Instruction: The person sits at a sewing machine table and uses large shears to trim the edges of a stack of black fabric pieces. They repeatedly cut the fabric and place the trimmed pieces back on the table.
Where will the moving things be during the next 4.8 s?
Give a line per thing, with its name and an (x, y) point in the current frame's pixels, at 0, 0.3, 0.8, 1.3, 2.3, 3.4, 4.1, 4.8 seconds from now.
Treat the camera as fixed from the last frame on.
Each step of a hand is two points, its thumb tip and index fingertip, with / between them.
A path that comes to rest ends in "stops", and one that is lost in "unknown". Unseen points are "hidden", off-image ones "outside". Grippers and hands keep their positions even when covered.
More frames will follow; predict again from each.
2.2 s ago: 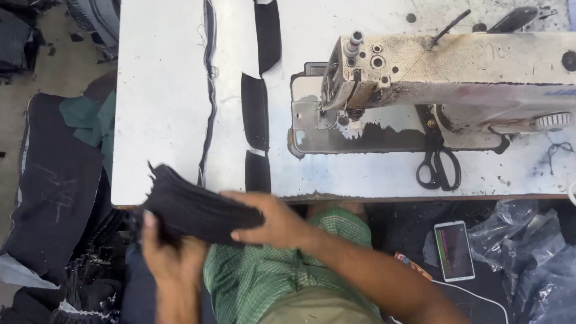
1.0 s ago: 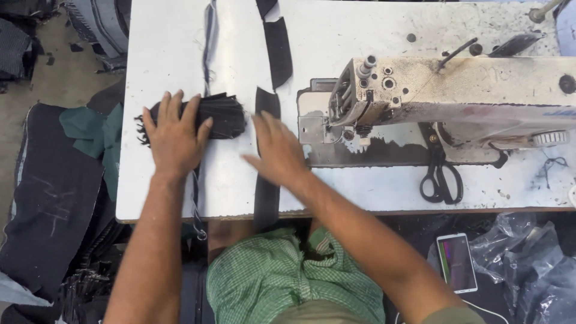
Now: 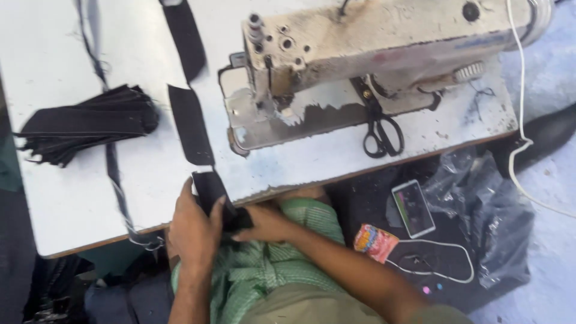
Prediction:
large black shears: (376, 119) (376, 119) (376, 119) (376, 119) (309, 207) (297, 218) (254, 179) (347, 151)
chain of sewn black fabric pieces: (191, 126) (169, 114) (202, 111) (187, 115) (187, 113) (187, 129) (200, 126) (188, 129)
black fabric piece: hidden (202, 191) (275, 202) (283, 146) (294, 148) stops
left hand: (223, 199)/(187, 178) (182, 180)/(152, 161) (259, 221)/(249, 217) (244, 162)/(241, 178) (260, 164)/(254, 177) (245, 192)/(244, 190) (241, 239)/(243, 208) (223, 238)/(218, 236)
right hand: (237, 240)/(230, 207) (243, 240)/(240, 234) (270, 219)/(265, 199) (349, 135)/(356, 121) (315, 238)/(307, 234) (312, 257)/(307, 246) (247, 221)/(256, 194) (315, 191)/(331, 168)

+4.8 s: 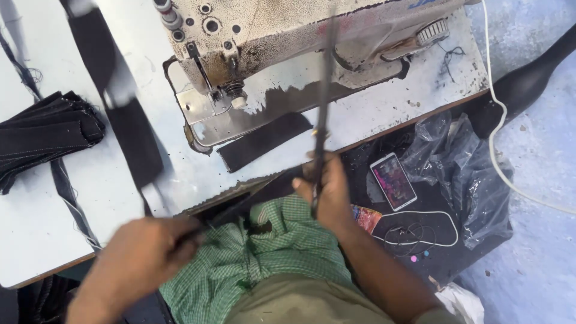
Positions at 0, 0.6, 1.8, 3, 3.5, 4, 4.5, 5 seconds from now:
large black shears: (320, 140) (325, 121) (280, 193) (276, 184) (356, 113) (298, 213) (282, 207) (295, 164)
chain of sewn black fabric pieces: (135, 140) (153, 155) (140, 149) (181, 150) (143, 136) (138, 129) (144, 131) (159, 85)
left hand: (200, 245)/(196, 243) (231, 163)/(224, 167) (207, 184)/(203, 180) (253, 230)/(249, 228) (213, 201)/(206, 203) (207, 174)/(206, 169) (207, 188)/(207, 186) (250, 234)/(230, 226)
right hand: (296, 183)/(310, 157) (299, 149)/(321, 133) (287, 221)/(274, 219) (270, 227)/(277, 202) (313, 147)/(334, 131) (317, 249)/(309, 223) (299, 243)/(292, 228) (288, 202)/(293, 173)

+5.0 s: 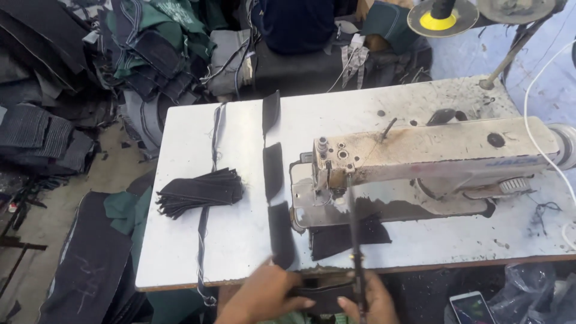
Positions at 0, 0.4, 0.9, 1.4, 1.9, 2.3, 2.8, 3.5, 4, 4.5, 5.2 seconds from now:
large black shears: (357, 257) (412, 240) (407, 225) (341, 252) (328, 238) (333, 239) (343, 320) (338, 279) (411, 249) (409, 227) (333, 290)
chain of sewn black fabric pieces: (274, 176) (280, 182) (263, 196) (263, 195) (254, 198) (259, 215) (247, 204) (263, 222) (247, 224) (255, 201) (256, 202)
left hand: (308, 305)/(293, 293) (310, 295)/(296, 287) (321, 253)/(310, 252) (315, 249)/(305, 252) (285, 259)/(277, 257) (289, 262)/(286, 262) (276, 250)/(274, 248) (300, 301)/(295, 303) (278, 298)/(279, 271) (281, 250)/(277, 249) (276, 255)/(274, 255)
right hand: (342, 300)/(352, 272) (378, 279)/(392, 259) (378, 244)/(399, 234) (345, 270)/(364, 249) (338, 259)/(348, 243) (335, 262)/(348, 241) outside outside/(330, 297) (374, 289)/(390, 266) (380, 245)/(403, 236) outside

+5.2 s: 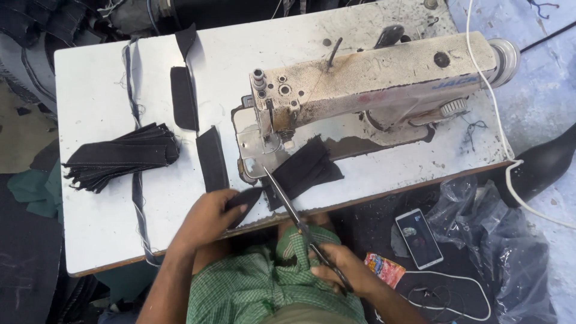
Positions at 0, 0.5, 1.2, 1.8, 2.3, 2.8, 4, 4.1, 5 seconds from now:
large black shears: (304, 229) (297, 222) (287, 243) (361, 185) (383, 154) (349, 213) (375, 172) (385, 156) (306, 251)
chain of sewn black fabric pieces: (212, 157) (232, 160) (225, 164) (215, 182) (199, 152) (209, 155) (209, 151) (206, 165) (203, 159)
left hand: (243, 209)/(241, 209) (269, 204)/(259, 197) (275, 182)/(271, 175) (258, 257)/(249, 253) (239, 227)/(234, 227) (244, 212)/(242, 209) (249, 251)/(238, 239) (248, 253)/(241, 246) (249, 197)/(248, 192)
right hand: (312, 272)/(310, 259) (287, 264)/(295, 241) (288, 284)/(289, 256) (329, 225)/(342, 203) (348, 181)/(369, 168) (339, 235)/(344, 217) (339, 217)/(353, 193) (344, 196)/(361, 176) (321, 291)/(310, 272)

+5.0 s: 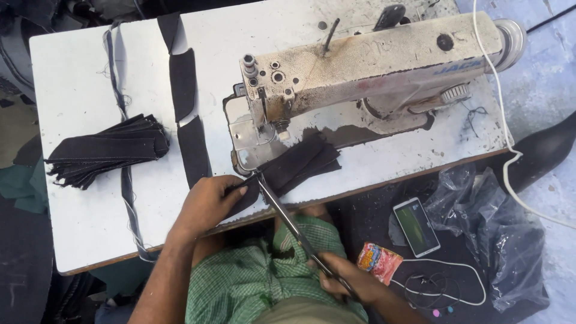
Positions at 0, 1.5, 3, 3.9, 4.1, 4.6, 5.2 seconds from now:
large black shears: (304, 243) (354, 163) (301, 236) (325, 178) (349, 170) (345, 164) (319, 213)
chain of sewn black fabric pieces: (193, 151) (182, 180) (190, 159) (209, 167) (207, 160) (187, 152) (187, 151)
left hand: (244, 190)/(243, 185) (229, 259)/(231, 245) (233, 199)/(234, 193) (249, 231)/(244, 224) (255, 252)/(245, 250) (266, 173)/(257, 178) (261, 185)/(244, 183)
right hand: (319, 282)/(309, 264) (322, 203)/(333, 182) (314, 270)/(303, 256) (302, 225)/(312, 200) (318, 214)/(330, 192) (326, 189)/(347, 175) (329, 242)/(313, 239)

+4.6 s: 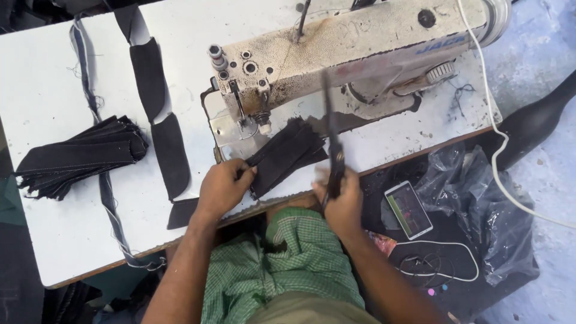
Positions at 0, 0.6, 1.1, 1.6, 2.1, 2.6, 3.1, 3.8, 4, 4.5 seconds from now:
large black shears: (336, 155) (313, 207) (311, 238) (295, 212) (306, 193) (374, 118) (304, 245) (296, 223) (294, 198) (368, 121)
chain of sewn black fabric pieces: (170, 155) (170, 154) (175, 153) (178, 151) (196, 140) (176, 163) (170, 154) (178, 159) (215, 168) (183, 151)
left hand: (255, 170)/(246, 176) (250, 184)/(233, 182) (235, 188)/(232, 184) (237, 212)/(234, 213) (219, 214)/(224, 202) (240, 193)/(236, 192) (234, 186)/(233, 182) (239, 222)/(239, 221) (280, 245)/(264, 243) (230, 210)/(227, 208)
right hand: (318, 182)/(339, 166) (324, 236)/(308, 233) (334, 273)/(316, 256) (297, 257)/(297, 231) (288, 241)/(296, 204) (332, 156)/(356, 140) (327, 287)/(312, 268) (299, 266)/(300, 240) (283, 244)/(291, 218) (329, 162)/(351, 144)

